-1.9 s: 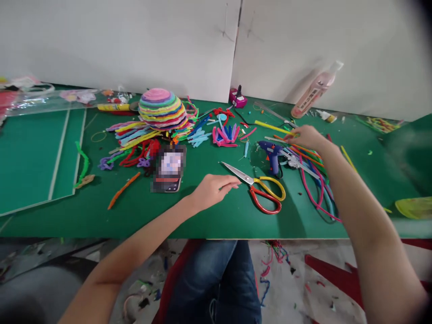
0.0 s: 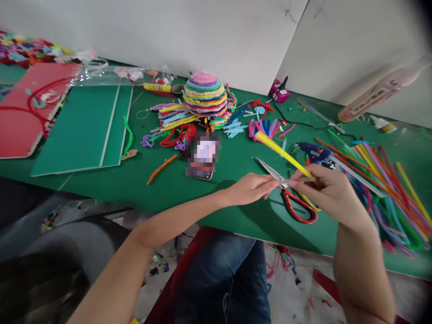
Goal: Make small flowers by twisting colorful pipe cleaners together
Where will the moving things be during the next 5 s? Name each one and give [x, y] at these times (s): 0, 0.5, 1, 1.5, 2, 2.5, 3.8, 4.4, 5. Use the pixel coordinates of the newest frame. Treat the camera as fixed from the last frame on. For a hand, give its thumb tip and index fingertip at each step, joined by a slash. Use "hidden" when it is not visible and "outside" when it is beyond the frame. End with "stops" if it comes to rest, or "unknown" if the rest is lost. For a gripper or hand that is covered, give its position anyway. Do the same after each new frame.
yellow pipe cleaner: [286, 156] [295, 150] [294, 162] [280, 150] [285, 152] [284, 172] [298, 158] [352, 146] [347, 141]
thin translucent white stick: [287, 183] [276, 173] [276, 183] [269, 187] [269, 193] [269, 195] [306, 172] [304, 177] [307, 174]
left hand: [278, 181]/[281, 187] [269, 173]/[271, 170] [268, 185]/[271, 187] [267, 184]/[269, 187] [268, 187]/[269, 189] [268, 188]/[271, 193] [274, 184]/[271, 184] [292, 186]/[284, 187] [287, 184]/[282, 190]
right hand: [290, 183]/[294, 182] [280, 170]/[281, 172] [279, 173]/[281, 175] [274, 172]/[277, 173] [275, 172]/[277, 173] [275, 176]/[275, 176] [281, 174]/[281, 183] [296, 167]/[292, 182] [293, 164]/[292, 182]

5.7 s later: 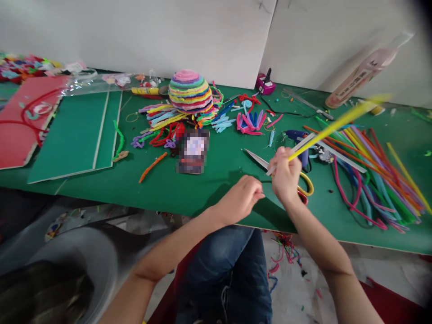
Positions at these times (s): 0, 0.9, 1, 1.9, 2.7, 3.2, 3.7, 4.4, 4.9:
yellow pipe cleaner: [333, 127] [319, 124] [313, 127] [308, 130] [304, 132] [303, 132] [304, 132] [299, 134] [296, 135]
thin translucent white stick: [293, 151] [281, 153] [278, 155] [276, 156] stops
left hand: [261, 190]/[258, 195] [185, 165]/[186, 156] [186, 163]/[187, 153] [186, 166]/[189, 157] [184, 164]/[186, 154] [186, 165]/[189, 157] [184, 164]/[182, 152] [181, 168]/[177, 173] [181, 172]/[182, 169]
right hand: [284, 143]/[282, 161] [269, 153]/[266, 163] [268, 153]/[265, 163] [266, 154]/[262, 164] [264, 155]/[261, 164] [264, 156]/[260, 164] [265, 156]/[260, 164] [262, 156]/[259, 164] [261, 158]/[258, 165]

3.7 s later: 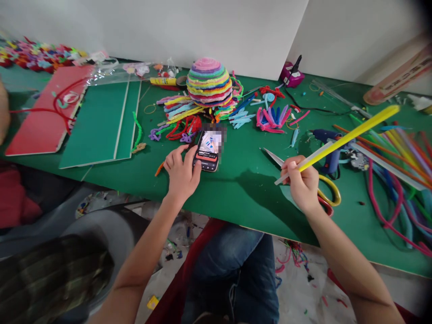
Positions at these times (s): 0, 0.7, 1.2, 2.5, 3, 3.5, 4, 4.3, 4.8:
yellow pipe cleaner: [346, 138] [338, 139] [333, 141] [334, 140] [334, 140] stops
left hand: [199, 162]/[197, 149] [195, 165]/[192, 171] [195, 170]/[197, 167] [200, 164]/[203, 153] stops

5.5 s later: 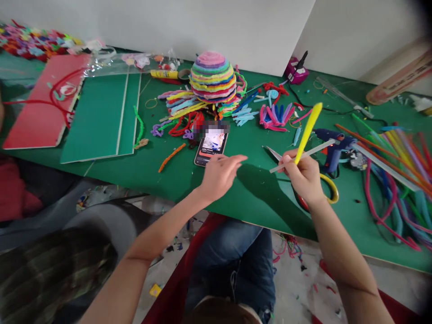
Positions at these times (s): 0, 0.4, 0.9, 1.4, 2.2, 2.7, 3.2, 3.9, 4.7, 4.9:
yellow pipe cleaner: [308, 132] [290, 130] [309, 126] [310, 135] [321, 126] [330, 112] [366, 132] [339, 143] [339, 134] [340, 133]
thin translucent white stick: [302, 157] [312, 145] hidden hidden hidden [288, 159] [314, 150] [311, 149] [304, 150] [303, 150]
left hand: [237, 164]/[246, 159] [287, 160]/[286, 159] [280, 170]/[278, 175] [272, 173]/[273, 179] [275, 178]/[268, 180] [277, 190]/[271, 191] [213, 156]/[220, 158] [196, 156]/[207, 150] [197, 158]/[203, 157] [223, 169]/[227, 171]
right hand: [283, 157]/[281, 165] [289, 147]/[289, 152] [277, 153]/[276, 163] [278, 154]/[273, 155] [282, 150]/[276, 151] [290, 142]/[283, 145] [311, 141]/[299, 142] [307, 142]/[298, 144] [301, 142]/[294, 144] [295, 143]/[288, 147]

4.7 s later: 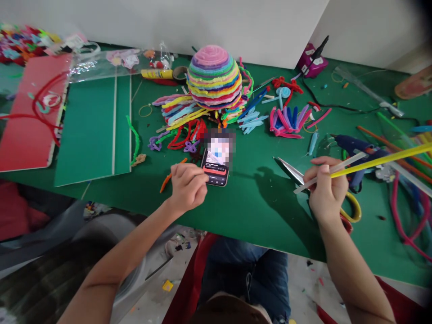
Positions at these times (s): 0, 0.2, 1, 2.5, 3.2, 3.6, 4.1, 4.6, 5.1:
yellow pipe cleaner: [381, 160] [383, 158] hidden [370, 159] [370, 160] [368, 160] [370, 158] stops
thin translucent white stick: [329, 173] [328, 173] hidden [320, 174] stops
left hand: [200, 179]/[208, 178] [231, 193]/[236, 195] [203, 173]/[211, 166] [202, 171]/[211, 165] [205, 172]/[210, 160] [202, 172]/[211, 165] [203, 172]/[210, 161] [208, 171]/[213, 154] [203, 173]/[211, 159]

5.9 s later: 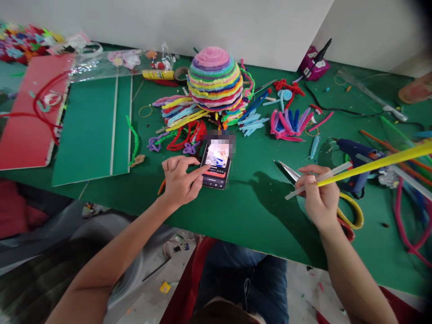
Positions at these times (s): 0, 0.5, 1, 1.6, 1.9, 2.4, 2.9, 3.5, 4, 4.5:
yellow pipe cleaner: [374, 165] [373, 163] [374, 162] [316, 135] [294, 150] [278, 159] [270, 161] [272, 162] [277, 173] [283, 159]
thin translucent white stick: [319, 180] [318, 180] [319, 180] [312, 160] [283, 140] [284, 136] [290, 146] [291, 147] [310, 172] [299, 153]
left hand: [201, 175]/[211, 167] [201, 175]/[212, 168] [200, 175]/[208, 167] [294, 176]/[296, 176] [277, 162]/[276, 156] [267, 152]/[278, 155] [274, 154]/[284, 157] [273, 154]/[271, 160] [286, 164]/[278, 174] [280, 164]/[280, 162]
right hand: [304, 176]/[296, 174] [304, 176]/[296, 180] [305, 175]/[296, 173] [305, 163]/[302, 163] [331, 170]/[321, 167] [302, 175]/[298, 178] [286, 179]/[284, 179] [289, 183]/[285, 185] [293, 180]/[290, 182] [301, 177]/[299, 181]

